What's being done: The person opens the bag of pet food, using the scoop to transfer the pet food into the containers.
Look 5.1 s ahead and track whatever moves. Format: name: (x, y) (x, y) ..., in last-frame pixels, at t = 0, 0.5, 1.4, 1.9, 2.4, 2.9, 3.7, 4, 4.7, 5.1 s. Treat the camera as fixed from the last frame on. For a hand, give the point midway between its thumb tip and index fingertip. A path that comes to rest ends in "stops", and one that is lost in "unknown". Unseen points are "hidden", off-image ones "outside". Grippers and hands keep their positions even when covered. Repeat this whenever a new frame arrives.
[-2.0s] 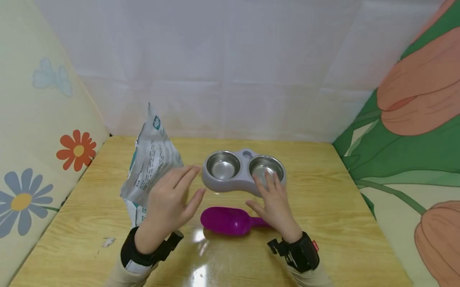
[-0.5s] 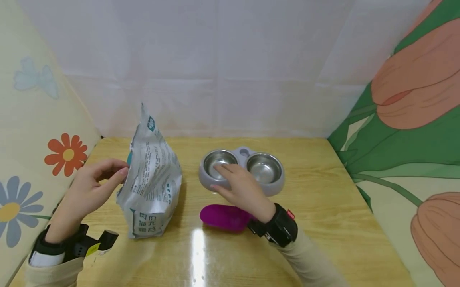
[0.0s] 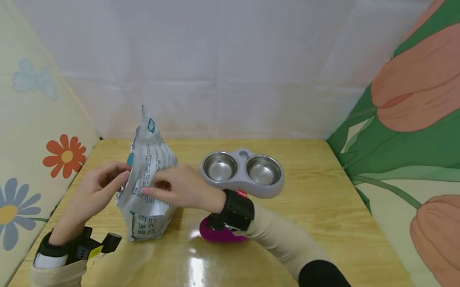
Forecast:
left hand: (141, 174) (140, 178) (138, 188) (137, 187) (140, 187) (139, 187) (149, 173) stops
right hand: (163, 194) (139, 195) (140, 194) (142, 193) (147, 189) (153, 188) (151, 181) (152, 182) (157, 183) (158, 183)

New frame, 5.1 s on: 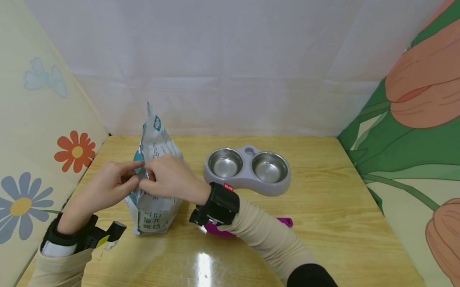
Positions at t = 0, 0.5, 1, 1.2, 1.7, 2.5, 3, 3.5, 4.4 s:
left hand: (152, 172) (153, 170) (154, 170) (154, 170) (155, 171) (155, 164) stops
right hand: (160, 182) (161, 181) (161, 176) (159, 172) (164, 169) (159, 166) (159, 165) (163, 166) (167, 165)

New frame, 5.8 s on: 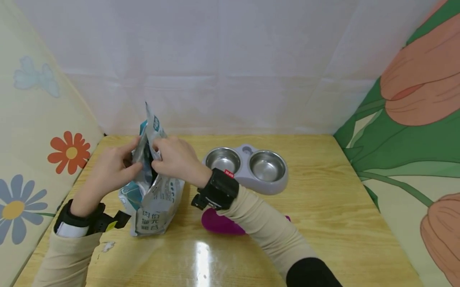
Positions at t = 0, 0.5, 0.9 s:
left hand: (151, 150) (152, 144) (152, 137)
right hand: (164, 159) (156, 151) (157, 146)

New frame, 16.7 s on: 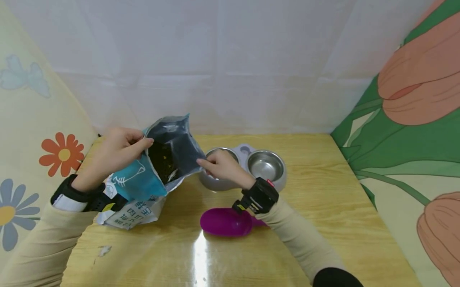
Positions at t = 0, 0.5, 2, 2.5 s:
silver and teal pet food bag: (149, 175) (157, 177) stops
purple plastic scoop: (237, 222) (237, 222) (238, 220) (247, 208)
left hand: (154, 148) (168, 154) stops
right hand: (214, 169) (221, 173) (268, 229) (281, 218)

